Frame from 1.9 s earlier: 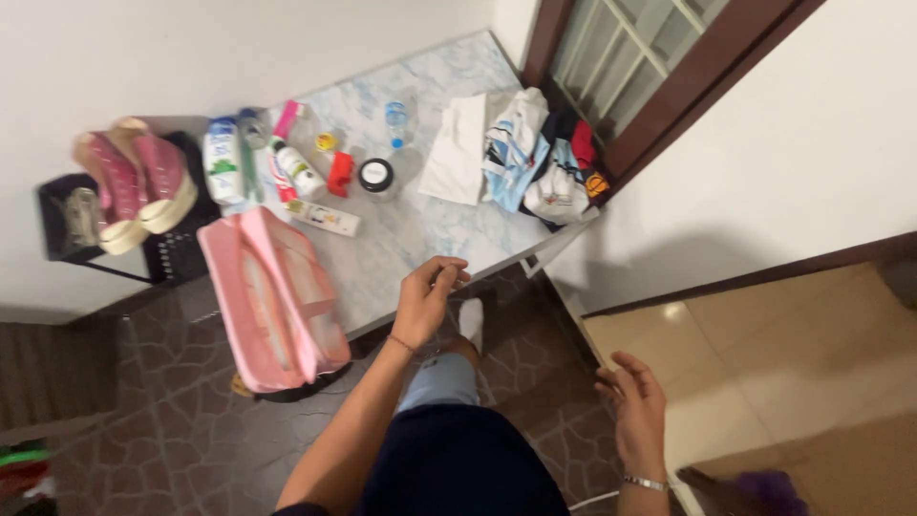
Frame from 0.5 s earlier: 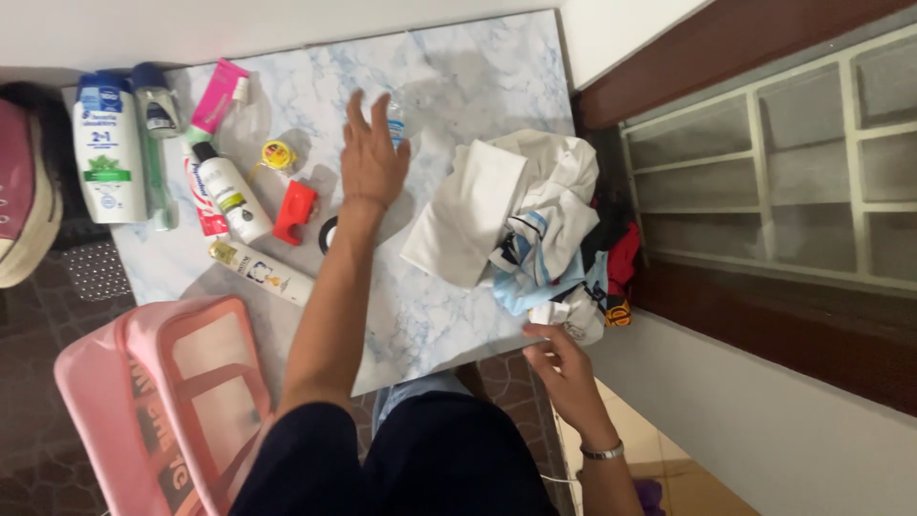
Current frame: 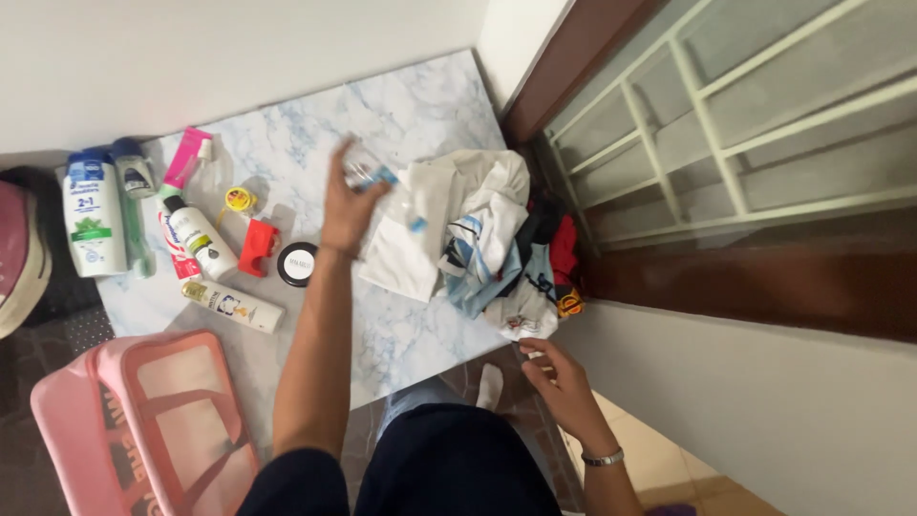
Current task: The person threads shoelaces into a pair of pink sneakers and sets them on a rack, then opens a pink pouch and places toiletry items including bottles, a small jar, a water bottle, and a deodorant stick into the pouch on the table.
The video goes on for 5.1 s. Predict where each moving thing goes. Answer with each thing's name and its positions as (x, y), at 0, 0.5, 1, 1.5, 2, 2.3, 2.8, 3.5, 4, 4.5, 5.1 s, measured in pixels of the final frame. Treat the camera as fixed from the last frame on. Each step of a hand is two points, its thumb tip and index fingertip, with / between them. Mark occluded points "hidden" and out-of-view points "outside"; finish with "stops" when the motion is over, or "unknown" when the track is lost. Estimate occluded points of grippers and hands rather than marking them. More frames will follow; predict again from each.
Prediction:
small clear water bottle with blue cap: (381, 186) (587, 394) (588, 434) (537, 476) outside outside (393, 458) (371, 247) (359, 162) stops
left hand: (387, 188)/(354, 137) (595, 436)/(589, 406) outside/(591, 496) outside outside outside outside outside/(146, 506) (172, 492)/(174, 465) (216, 384)/(223, 360) (221, 414)/(225, 397)
right hand: (524, 365)/(520, 342) (633, 420)/(626, 395) (619, 473)/(604, 455) outside outside outside outside/(354, 495) (344, 265)/(356, 232) (337, 174)/(346, 143) (349, 195)/(360, 153) (297, 184)/(302, 142)

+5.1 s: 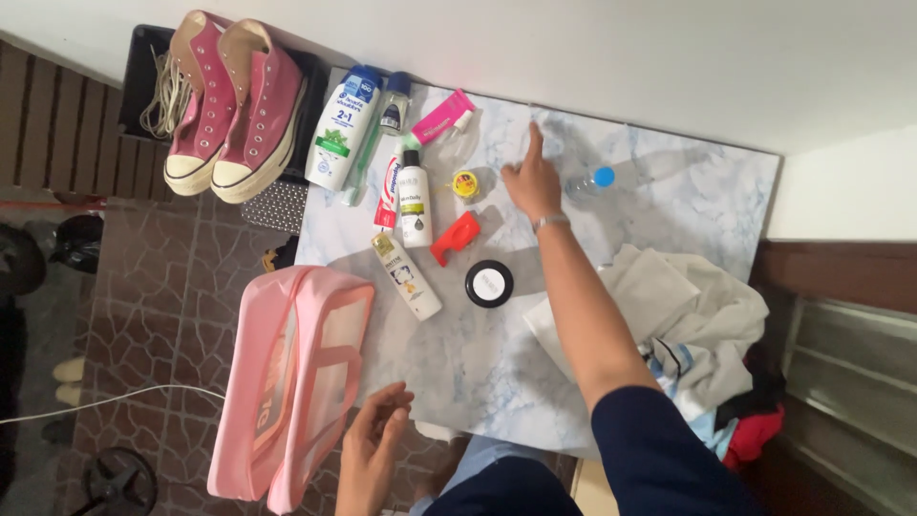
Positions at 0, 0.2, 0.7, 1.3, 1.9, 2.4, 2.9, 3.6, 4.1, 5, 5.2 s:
white jar with black lid: (489, 284) (489, 284) (489, 284) (442, 395) outside outside outside outside (158, 472) outside outside
left hand: (401, 413)/(401, 387) (396, 415)/(396, 391) (415, 429)/(415, 402) outside/(377, 478) outside outside outside outside outside outside outside
right hand: (510, 166)/(536, 122) (502, 136)/(528, 98) (512, 223)/(517, 206) (432, 469)/(422, 409) outside outside outside outside outside/(102, 514) outside outside

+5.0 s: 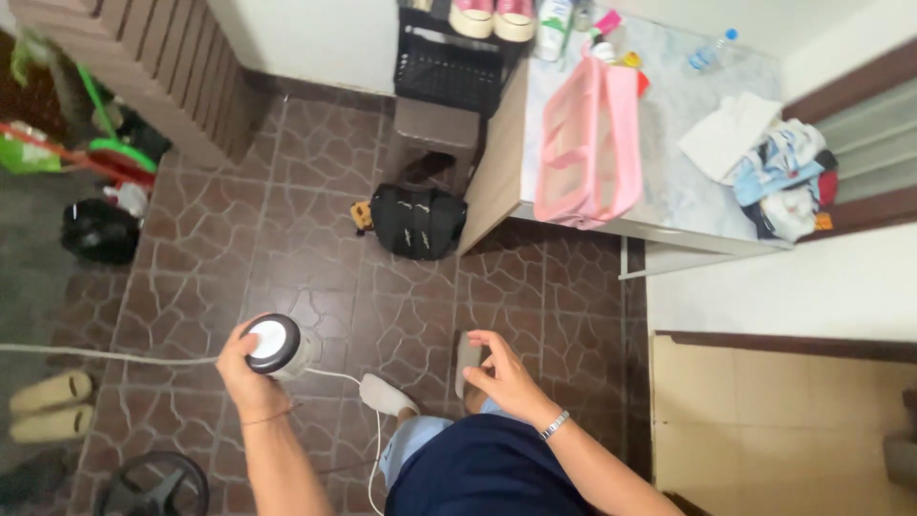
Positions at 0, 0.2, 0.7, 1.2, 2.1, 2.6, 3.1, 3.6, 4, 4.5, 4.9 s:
white jar with black lid: (274, 345) (347, 322) (693, 362) (804, 361) (743, 123) (668, 61) hidden hidden hidden (688, 14) (688, 14)
cream tube with black cap: (565, 152) (565, 152) (565, 152) (565, 152) (565, 152) (565, 152) (565, 152) hidden hidden hidden (587, 173)
left hand: (250, 339)/(263, 318) (309, 311)/(330, 296) (523, 328)/(541, 321) (624, 259)/(628, 254) (558, 148)/(558, 139) (589, 131)/(588, 116) (579, 130)/(587, 112) (578, 133)/(585, 113) (583, 134)/(588, 114) stops
right hand: (467, 373)/(470, 334) (483, 374)/(483, 330) (618, 372)/(609, 315) (781, 361)/(742, 349) (731, 183)/(694, 166) (638, 126)/(648, 109) (548, 175)/(542, 137) (545, 150)/(560, 112) (547, 124)/(571, 85) (562, 166)/(570, 137) (573, 160)/(585, 155)

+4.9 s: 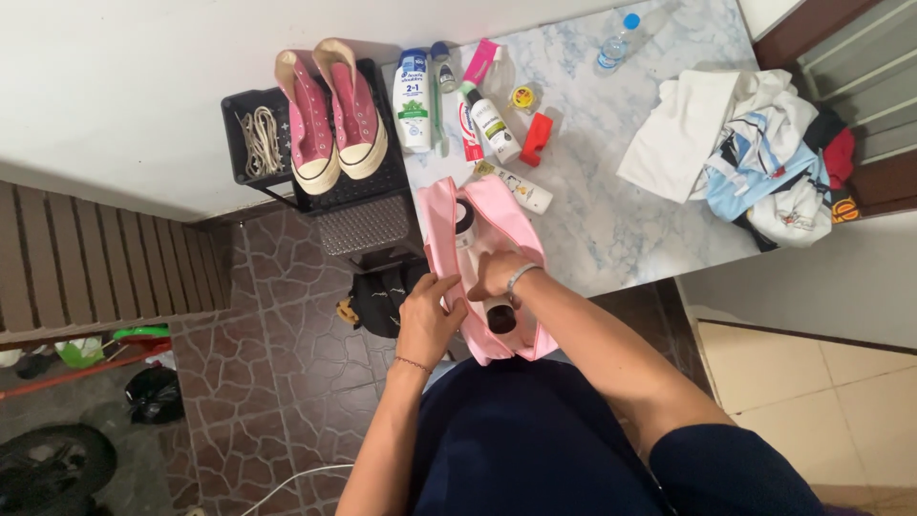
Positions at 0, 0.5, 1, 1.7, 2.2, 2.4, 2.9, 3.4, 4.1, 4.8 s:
pink zip pouch with clear panels: (486, 268) (484, 270) (482, 272) (490, 263) (510, 265) stops
cream tube with black cap: (497, 301) (491, 285) hidden hidden (515, 257) stops
left hand: (461, 303)/(457, 277) (459, 304)/(456, 277) (460, 303)/(456, 278) (467, 308)/(462, 277) (384, 330)/(386, 315) (363, 358)/(365, 340) (503, 453)/(504, 430) (692, 498)/(693, 476) (674, 402)/(673, 382) (396, 336)/(397, 316)
right hand: (474, 300)/(494, 270) (484, 248)/(481, 216) (483, 303)/(484, 294) (479, 273)/(475, 268) (615, 344)/(606, 330) (626, 363)/(617, 349) (751, 479)/(740, 457) outside (816, 465)/(805, 445) (631, 273)/(621, 262)

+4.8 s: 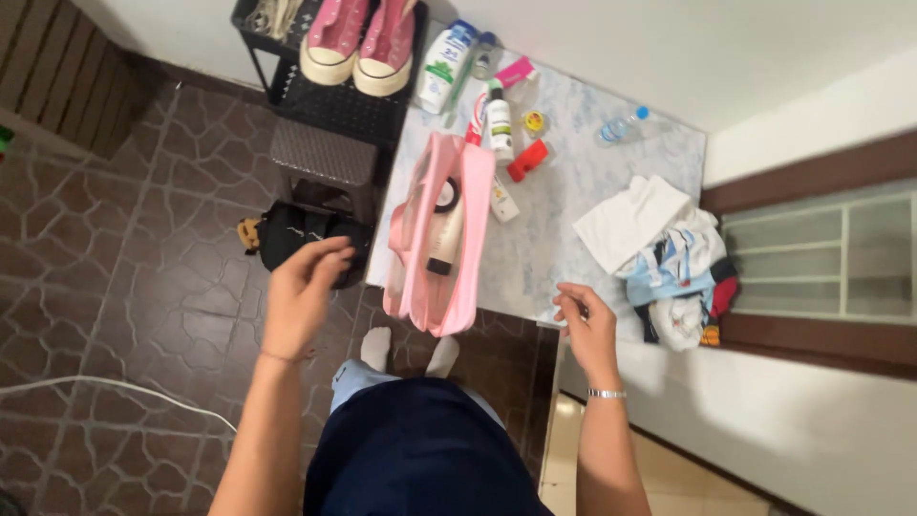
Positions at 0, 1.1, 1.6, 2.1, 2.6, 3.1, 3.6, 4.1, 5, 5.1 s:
white shampoo bottle with blue cap: (444, 66) (444, 66) (431, 57) (434, 41) (527, 104) (488, 448) outside outside outside outside
left hand: (337, 258)/(346, 243) (331, 331)/(323, 318) (365, 278)/(361, 265) (383, 269)/(377, 258) (413, 247)/(414, 232) (398, 513)/(355, 467) outside outside outside/(230, 509) outside/(262, 498)
right hand: (564, 301)/(559, 289) (418, 107)/(424, 62) (409, 132)/(403, 65) (415, 104)/(399, 64) (517, 136)/(522, 83) (546, 431)/(496, 376) outside outside outside outside

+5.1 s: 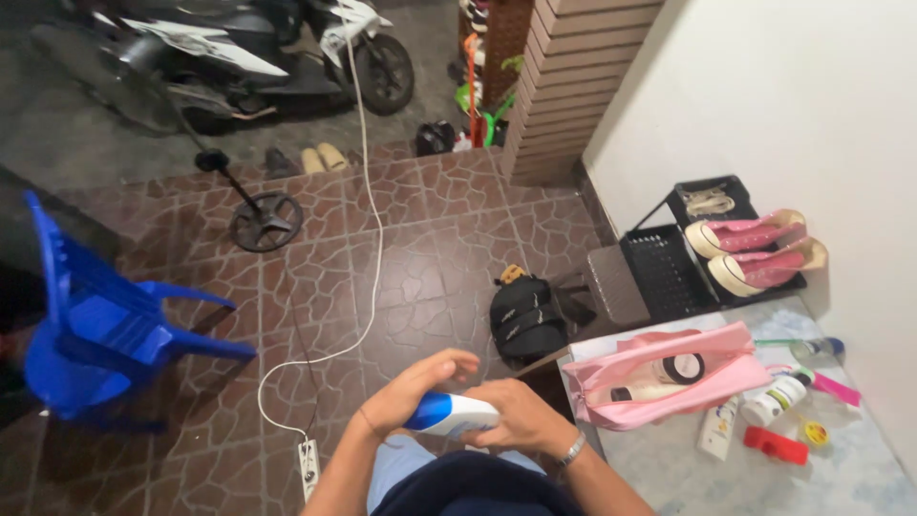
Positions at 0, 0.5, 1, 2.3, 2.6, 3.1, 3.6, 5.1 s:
white shampoo bottle with blue cap: (453, 414) (409, 285) (377, 262) (538, 333) (746, 430) (811, 440) (789, 362) (667, 370)
pink zip pouch with clear panels: (663, 376) (663, 376) (663, 376) (663, 376) (663, 376) (695, 373) (701, 371) (688, 384)
left hand: (448, 368)/(472, 365) (293, 270)/(301, 280) (259, 224)/(263, 250) (529, 310)/(552, 282) (656, 343)/(683, 308) (676, 360)/(693, 356) (669, 350)/(694, 345) (666, 360)/(681, 350)
right hand: (468, 441)/(463, 414) (410, 308)/(414, 265) (377, 265)/(386, 243) (528, 356)/(548, 325) (716, 433)/(757, 425) (780, 440)/(889, 500) (757, 359)/(808, 368) (676, 387)/(716, 395)

